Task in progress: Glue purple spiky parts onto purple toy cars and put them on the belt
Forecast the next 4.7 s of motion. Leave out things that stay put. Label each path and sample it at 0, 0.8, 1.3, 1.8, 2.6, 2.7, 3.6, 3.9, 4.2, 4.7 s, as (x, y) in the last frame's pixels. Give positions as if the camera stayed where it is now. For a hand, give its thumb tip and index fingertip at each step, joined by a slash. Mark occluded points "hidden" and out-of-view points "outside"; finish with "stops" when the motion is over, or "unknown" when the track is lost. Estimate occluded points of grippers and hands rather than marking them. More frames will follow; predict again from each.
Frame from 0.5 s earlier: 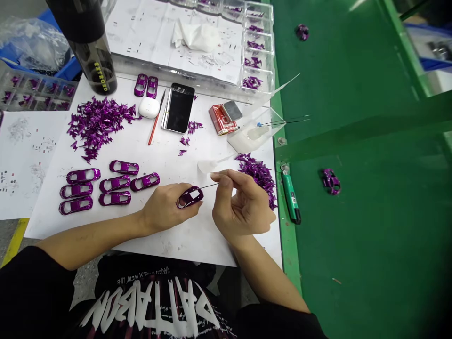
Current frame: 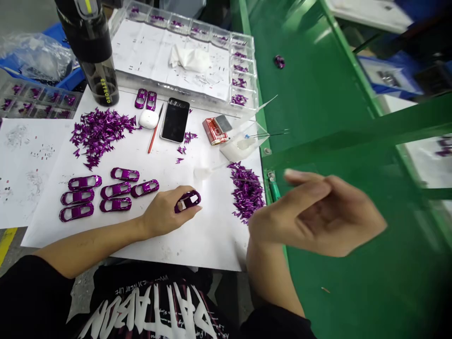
purple toy car body: (188, 202) (187, 197) (208, 229) outside outside hidden hidden hidden hidden hidden
purple toy car body: (318, 177) (318, 177) (318, 177) (328, 215) (191, 194) (189, 194) (182, 185) stops
thin metal needle: (235, 165) (273, 129) hidden hidden hidden hidden hidden hidden hidden hidden
translucent white glue bottle: (201, 173) (201, 173) (201, 173) (201, 173) (201, 173) (201, 173) (221, 207) (232, 225) (231, 224) (227, 180)
left hand: (200, 207)/(196, 194) (187, 194)/(193, 180) (206, 226)/(210, 211) (210, 213)/(212, 211) (198, 193)/(187, 181) (197, 192)/(184, 179) (201, 195)/(191, 178) (201, 195)/(191, 179) (201, 196)/(191, 179) (197, 194)/(190, 178)
right hand: (308, 179)/(323, 171) (266, 135)/(264, 132) (205, 239)/(211, 235) (335, 227)/(346, 232) (193, 205)/(201, 207) (208, 183)/(219, 190) unknown

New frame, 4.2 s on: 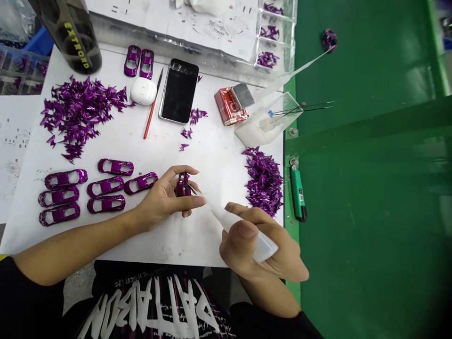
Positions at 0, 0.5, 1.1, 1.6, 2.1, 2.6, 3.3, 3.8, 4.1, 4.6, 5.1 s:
purple toy car body: (184, 186) (183, 188) (180, 193) (185, 194) (185, 196) (180, 192) (179, 194) (184, 203) (186, 225) (113, 299) (131, 268)
translucent white glue bottle: (250, 237) (244, 175) (206, 161) stops
small purple spiky part: hidden hidden hidden (274, 190) (195, 191) (187, 187) hidden hidden hidden hidden hidden
left hand: (210, 201)/(195, 174) (205, 196)/(195, 172) (192, 207)/(196, 171) (199, 206)/(195, 174) (188, 177)/(193, 174) (182, 176)/(192, 178) (189, 178)/(192, 178) (190, 184)/(195, 185) (194, 260)/(190, 206) (149, 300)/(151, 281) (156, 282)/(148, 281)
right hand: (226, 217)/(240, 243) (252, 173)/(247, 169) (253, 168)/(247, 160) (260, 174)/(259, 167) (201, 197)/(197, 195) (192, 197)/(187, 191) (181, 201)/(181, 185) (180, 194)/(181, 187) (179, 232)/(195, 208) (124, 293)/(118, 275) (142, 262)/(141, 245)

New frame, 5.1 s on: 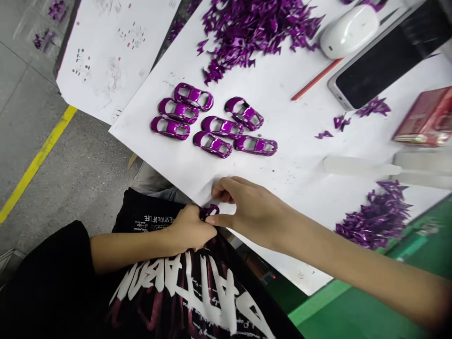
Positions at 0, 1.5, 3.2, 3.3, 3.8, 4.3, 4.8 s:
purple toy car body: (208, 213) (373, 251) (335, 176) (336, 175) (332, 175) (330, 174) (318, 187)
translucent white glue bottle: (345, 166) (345, 166) hidden (384, 286) (401, 280) outside (368, 171)
left hand: (213, 236)/(208, 231) (415, 263)/(401, 218) (390, 213)/(356, 163) (387, 211)/(353, 162) (375, 205)/(353, 163) (367, 200)/(356, 166) (343, 209)/(345, 191)
right hand: (209, 214)/(215, 201) (390, 261)/(437, 236) unknown

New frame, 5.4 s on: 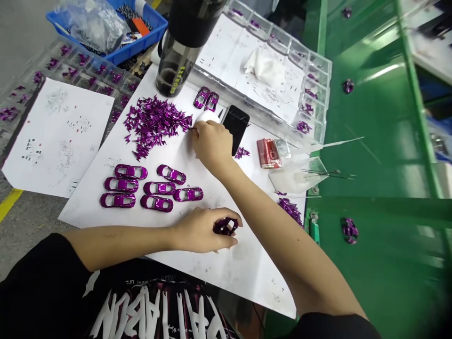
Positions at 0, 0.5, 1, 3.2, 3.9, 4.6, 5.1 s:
purple toy car body: (225, 226) (219, 218) (202, 218) (196, 218) (188, 219) stops
thin metal needle: hidden hidden hidden (309, 234) (254, 223) (274, 228) (266, 225)
small purple spiky part: (191, 129) (254, 200) (244, 230) hidden hidden hidden hidden
left hand: (236, 244)/(239, 228) (239, 224)/(234, 207) (253, 236)/(243, 215) (214, 222)/(225, 219) (218, 222)/(230, 215) (233, 230)/(231, 221) (234, 230)/(231, 221)
right hand: (198, 133)/(193, 133) (252, 206)/(254, 197) (244, 235)/(241, 226) (351, 246)/(405, 245) (260, 220)/(288, 212) (292, 230)/(320, 223) (277, 224)/(307, 221)

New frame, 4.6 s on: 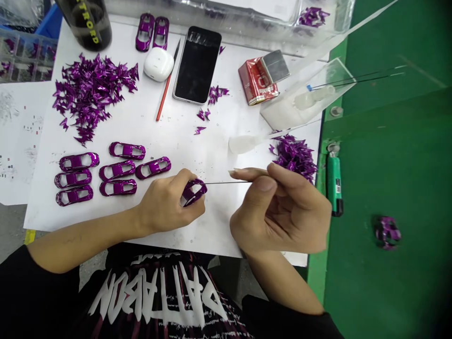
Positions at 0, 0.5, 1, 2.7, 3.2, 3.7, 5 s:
purple toy car body: (194, 192) (193, 191) (192, 189) outside hidden hidden hidden
purple toy car body: (387, 232) (387, 232) (387, 232) (414, 284) (427, 285) outside (195, 183)
translucent white glue bottle: (242, 144) (242, 144) (242, 144) (242, 144) (242, 144) (242, 144) (280, 249)
left hand: (201, 194)/(198, 185) (202, 195)/(197, 185) (204, 199)/(218, 179) unknown
right hand: (254, 178)/(277, 159) (240, 175)/(261, 161) unknown

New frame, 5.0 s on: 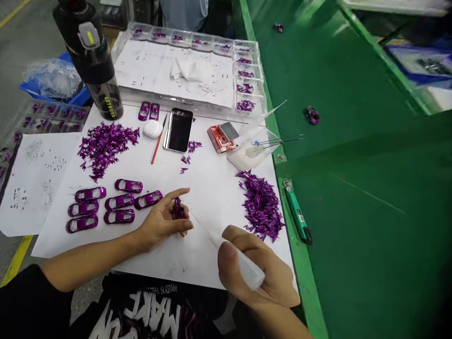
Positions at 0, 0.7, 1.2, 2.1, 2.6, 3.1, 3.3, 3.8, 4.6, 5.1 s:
purple toy car body: (177, 210) (179, 210) (178, 213) (175, 221) (177, 219) (173, 217) (174, 221) (169, 248) (152, 284) (153, 278)
translucent white glue bottle: (242, 264) (233, 256) (234, 194) (207, 185) stops
small purple spiky part: hidden hidden hidden (255, 193) (184, 212) hidden hidden hidden hidden hidden
left hand: (197, 224)/(188, 190) (195, 220)/(189, 191) (193, 218)/(188, 199) (193, 226)/(185, 205) (181, 205)/(186, 203) (179, 205)/(183, 206) (180, 208)/(184, 209) (178, 269)/(178, 226) (165, 307)/(162, 292) (166, 307)/(155, 295)
right hand: (216, 238)/(237, 269) (209, 231)/(225, 257) (223, 188)/(226, 185) (243, 191)/(243, 188) (191, 220)/(185, 215) (180, 226)/(176, 211) (173, 226)/(177, 211) (168, 253)/(172, 232) (161, 283)/(161, 274) (160, 280)/(162, 267)

